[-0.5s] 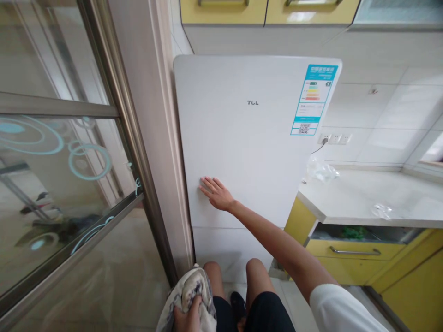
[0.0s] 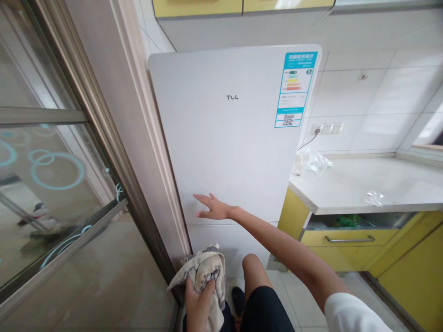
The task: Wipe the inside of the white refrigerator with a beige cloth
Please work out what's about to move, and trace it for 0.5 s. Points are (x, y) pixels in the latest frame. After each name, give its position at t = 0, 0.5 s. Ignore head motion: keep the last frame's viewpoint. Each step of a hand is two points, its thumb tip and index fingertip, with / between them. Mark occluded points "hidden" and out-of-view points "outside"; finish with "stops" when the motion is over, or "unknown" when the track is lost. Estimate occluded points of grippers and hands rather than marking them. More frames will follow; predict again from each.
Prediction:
beige cloth: (203, 277) (239, 220)
left hand: (208, 277)/(196, 270) (253, 236)/(244, 223)
right hand: (197, 218)/(193, 195) (260, 233)/(245, 209)

